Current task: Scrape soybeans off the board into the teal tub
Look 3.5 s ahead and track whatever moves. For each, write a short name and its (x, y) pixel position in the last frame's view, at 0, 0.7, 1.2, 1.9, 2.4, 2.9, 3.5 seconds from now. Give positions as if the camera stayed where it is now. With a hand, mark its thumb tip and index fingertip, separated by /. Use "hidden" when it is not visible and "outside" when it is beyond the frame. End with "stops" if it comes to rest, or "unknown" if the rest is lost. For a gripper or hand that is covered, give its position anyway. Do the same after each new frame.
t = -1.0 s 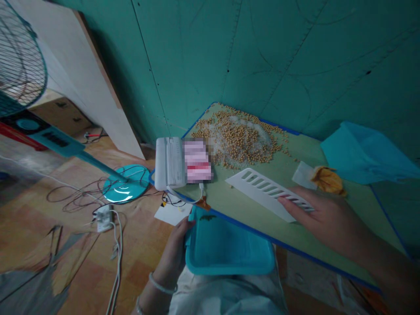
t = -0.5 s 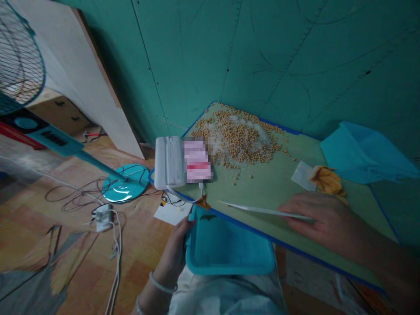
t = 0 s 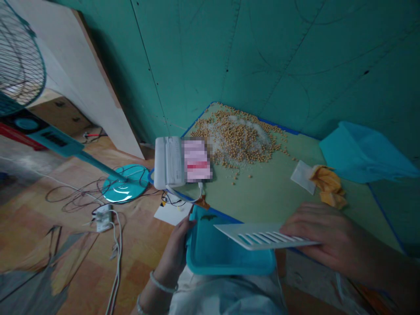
white slotted plastic scraper: (264, 236) (266, 195) (260, 249) (272, 176) (271, 181) (275, 189) (277, 248)
teal plastic tub: (230, 246) (231, 247) (228, 250) (233, 250) (233, 250) (234, 250) (234, 256)
right hand: (292, 240)/(282, 240) (283, 204)/(279, 204) (299, 254)/(285, 257) (286, 183)/(284, 181) (287, 189)/(282, 187) (293, 199)/(288, 197) (315, 257)/(300, 257)

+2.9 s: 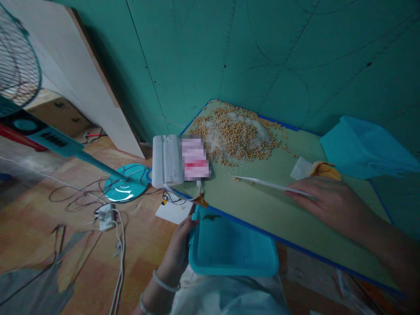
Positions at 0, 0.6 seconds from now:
white slotted plastic scraper: (274, 186) (275, 245)
right hand: (292, 196)/(287, 194) (314, 254)/(298, 255)

